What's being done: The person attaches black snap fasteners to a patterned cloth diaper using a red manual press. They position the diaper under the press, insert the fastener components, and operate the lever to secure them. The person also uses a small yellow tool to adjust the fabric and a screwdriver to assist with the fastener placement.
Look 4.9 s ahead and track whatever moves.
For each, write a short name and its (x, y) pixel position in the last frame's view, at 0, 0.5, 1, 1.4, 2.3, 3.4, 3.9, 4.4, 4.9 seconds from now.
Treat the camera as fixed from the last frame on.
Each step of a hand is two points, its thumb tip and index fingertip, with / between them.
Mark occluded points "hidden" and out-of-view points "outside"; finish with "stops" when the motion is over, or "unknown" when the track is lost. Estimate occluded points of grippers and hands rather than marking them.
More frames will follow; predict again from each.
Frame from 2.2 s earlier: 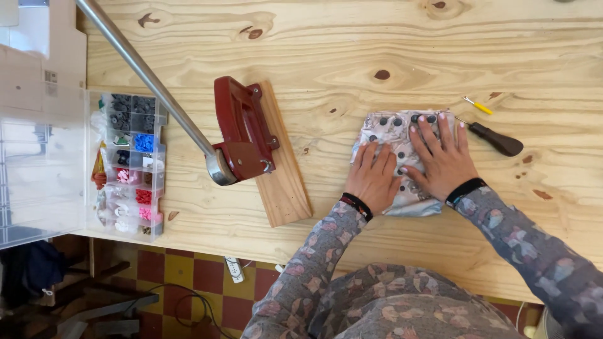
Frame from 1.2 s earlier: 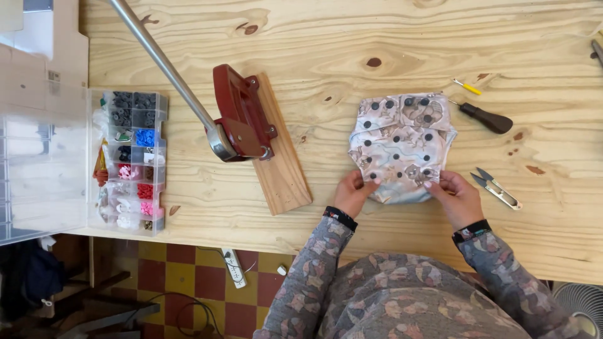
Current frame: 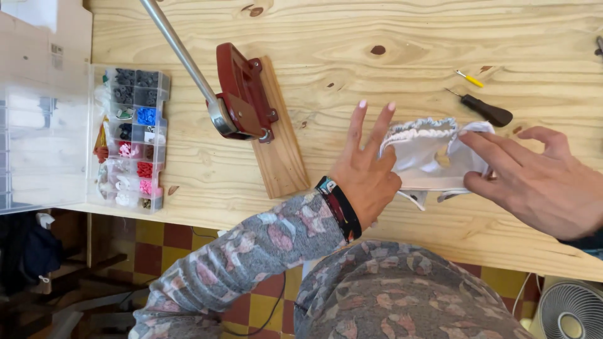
patterned cloth diaper with black snaps: (434, 160) (451, 152) (448, 157) (401, 140) (400, 141) (400, 151) (402, 151) (406, 155) (404, 150)
left hand: (392, 182)/(391, 182) (416, 165)/(407, 164) (422, 201)/(406, 165) (374, 108)/(371, 88) (380, 172)/(370, 168) (390, 184)/(383, 159) (355, 142)/(347, 128) (448, 106)/(456, 98) (444, 90)/(447, 84)
right hand: (501, 173)/(480, 180) (522, 171)/(513, 171) (486, 194)/(489, 159) (447, 106)/(442, 88) (430, 172)/(438, 163) (434, 182)/(426, 167) (449, 151)/(454, 141) (443, 145)/(465, 126) (420, 183)/(427, 155)

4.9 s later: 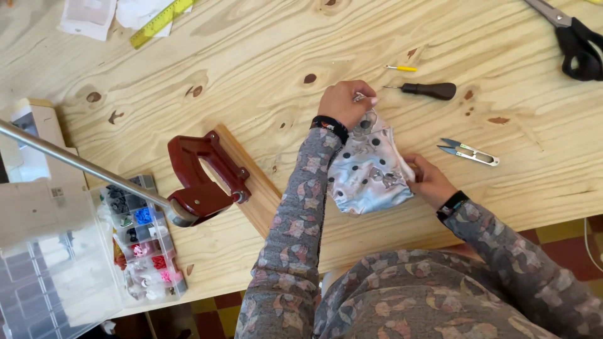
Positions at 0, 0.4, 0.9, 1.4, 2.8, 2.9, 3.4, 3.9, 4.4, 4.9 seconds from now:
patterned cloth diaper with black snaps: (369, 162) (371, 159) (368, 152) (372, 159) (384, 167) (380, 172) (381, 165) (378, 166) (380, 166) (389, 173)
left hand: (376, 100)/(377, 92) (336, 135)/(328, 128) (347, 202)/(345, 196) (363, 205)/(348, 177) (329, 204)/(324, 190) (334, 198)/(331, 190) (335, 180)/(339, 171) (339, 179)/(333, 166) (352, 174)/(339, 157) (376, 193)/(368, 173)
right hand: (401, 184)/(396, 155) (411, 178)/(413, 167) (425, 179)/(423, 172) (407, 166)/(409, 170) (426, 178)/(422, 167) (426, 172)/(420, 162) (420, 157)/(420, 159) (417, 166)/(415, 159) (412, 167)/(414, 162) (383, 125)/(372, 122)

